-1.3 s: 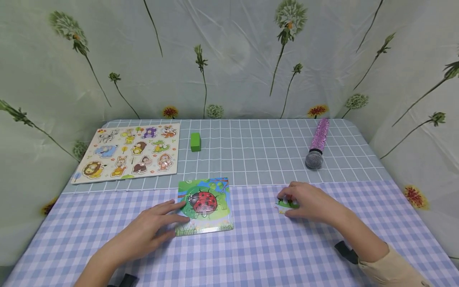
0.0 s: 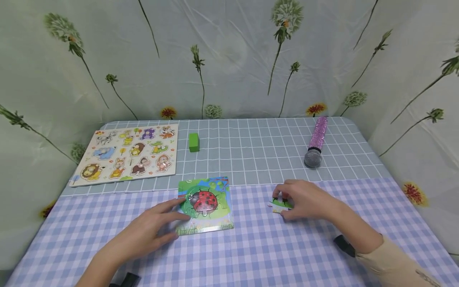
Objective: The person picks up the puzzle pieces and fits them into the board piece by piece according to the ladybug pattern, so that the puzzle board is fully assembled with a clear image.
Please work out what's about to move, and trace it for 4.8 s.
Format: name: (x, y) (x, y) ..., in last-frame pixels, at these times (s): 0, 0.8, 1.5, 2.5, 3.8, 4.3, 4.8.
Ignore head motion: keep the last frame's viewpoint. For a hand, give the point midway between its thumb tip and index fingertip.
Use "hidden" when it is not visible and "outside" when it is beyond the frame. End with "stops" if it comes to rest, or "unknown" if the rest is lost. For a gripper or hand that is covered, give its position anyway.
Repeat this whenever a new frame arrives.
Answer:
green jigsaw piece with black markings: (280, 206) (255, 207) (234, 210) (210, 218) (203, 220) stops
right hand: (279, 209) (253, 209) (230, 212) (208, 220) (201, 222) stops

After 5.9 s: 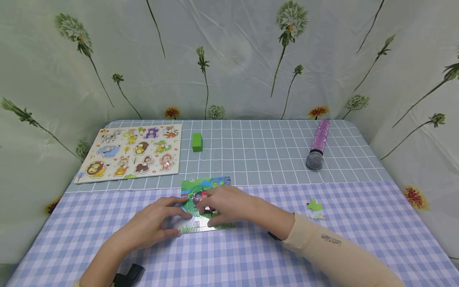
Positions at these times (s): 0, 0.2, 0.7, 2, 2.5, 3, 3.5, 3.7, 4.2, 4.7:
light green jigsaw piece: (315, 209) (315, 209) (315, 209) (315, 209) (315, 209) (315, 210) (315, 210) (313, 210) (305, 208) (289, 204)
right hand: (204, 224) (204, 222) (227, 209) (300, 206) (312, 212) (313, 214) (312, 215) (310, 215) (302, 211) (287, 208)

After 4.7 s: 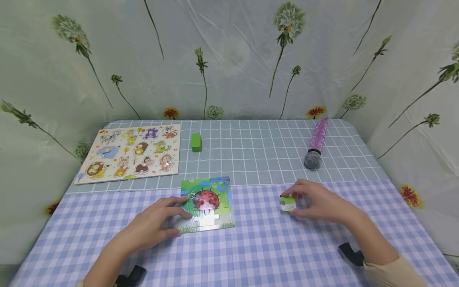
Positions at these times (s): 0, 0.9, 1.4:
light green jigsaw piece: (288, 204) (254, 205) (236, 209)
right hand: (286, 207) (252, 208) (235, 213)

